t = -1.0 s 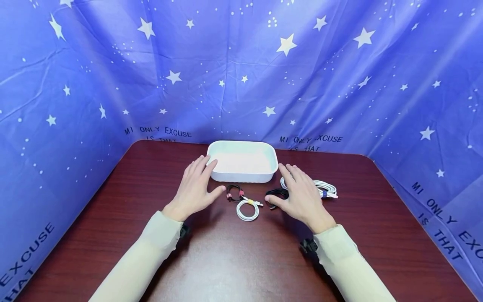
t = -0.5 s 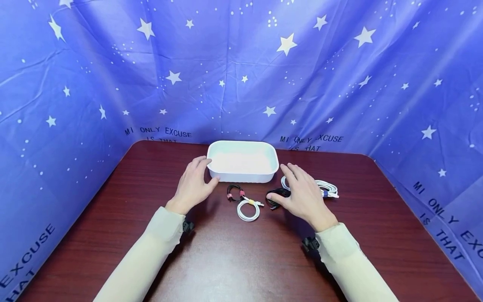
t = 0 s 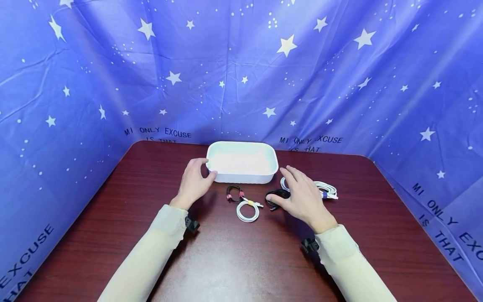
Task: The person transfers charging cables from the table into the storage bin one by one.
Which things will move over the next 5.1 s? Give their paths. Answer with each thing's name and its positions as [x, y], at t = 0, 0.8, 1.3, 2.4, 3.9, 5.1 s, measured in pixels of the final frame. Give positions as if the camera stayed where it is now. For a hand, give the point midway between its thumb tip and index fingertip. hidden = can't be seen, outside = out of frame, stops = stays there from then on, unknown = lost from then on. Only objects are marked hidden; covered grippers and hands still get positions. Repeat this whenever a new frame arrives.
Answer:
right hand: [281, 183] [294, 178] [302, 175] [324, 179] [327, 195] [327, 195]

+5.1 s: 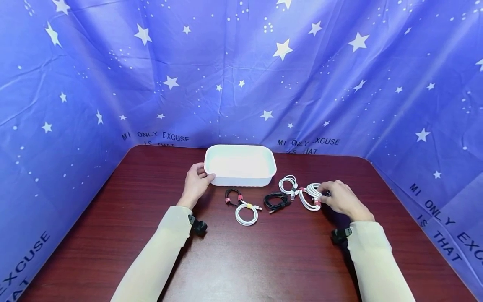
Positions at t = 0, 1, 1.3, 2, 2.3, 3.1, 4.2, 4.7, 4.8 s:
white coiled cable with blue tie: [317, 191] [316, 189] [315, 187] [297, 177] [288, 172] [259, 160] [241, 162] [242, 168] [242, 168]
right hand: [325, 197] [326, 193] [324, 191] [305, 183] [296, 178] [267, 166] [254, 165] [254, 169] [254, 170]

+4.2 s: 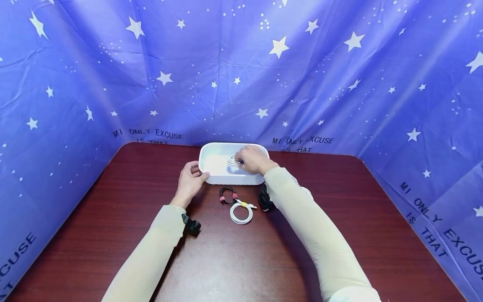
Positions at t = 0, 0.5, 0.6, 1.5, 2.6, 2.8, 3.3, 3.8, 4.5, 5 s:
right hand: [249, 164] [250, 168] [249, 169] [245, 166] [245, 169] [245, 173] [250, 177] [255, 180] [265, 182] [269, 183]

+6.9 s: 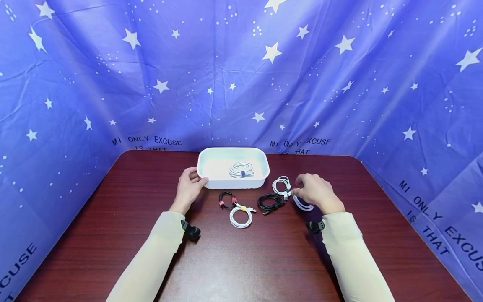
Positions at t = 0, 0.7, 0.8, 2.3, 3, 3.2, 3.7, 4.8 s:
white coiled cable with red ties: [303, 202] [302, 201] [302, 201] [297, 190] [291, 181] [290, 178] [288, 177] [270, 161]
right hand: [302, 190] [301, 198] [301, 199] [304, 192] [299, 182] [297, 181] [296, 181] [279, 167]

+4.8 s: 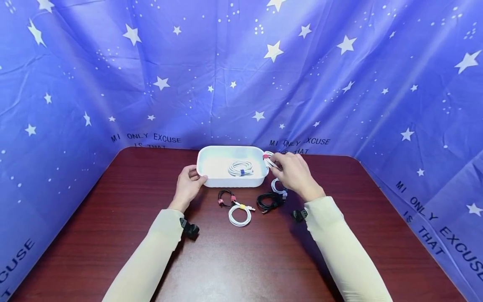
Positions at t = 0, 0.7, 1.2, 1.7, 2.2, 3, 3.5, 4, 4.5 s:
white coiled cable with red ties: [271, 160] [244, 159] [234, 160] [222, 160] [217, 164] [215, 172] [214, 171] [219, 171] [219, 171]
right hand: [279, 166] [253, 164] [242, 164] [230, 162] [225, 164] [225, 171] [224, 171] [223, 166] [231, 165]

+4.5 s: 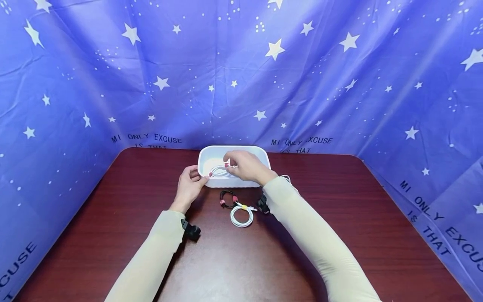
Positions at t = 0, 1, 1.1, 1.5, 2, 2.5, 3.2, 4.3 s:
right hand: [232, 166] [254, 174] [256, 175] [263, 178] [274, 176] [285, 174] [287, 180] [291, 189]

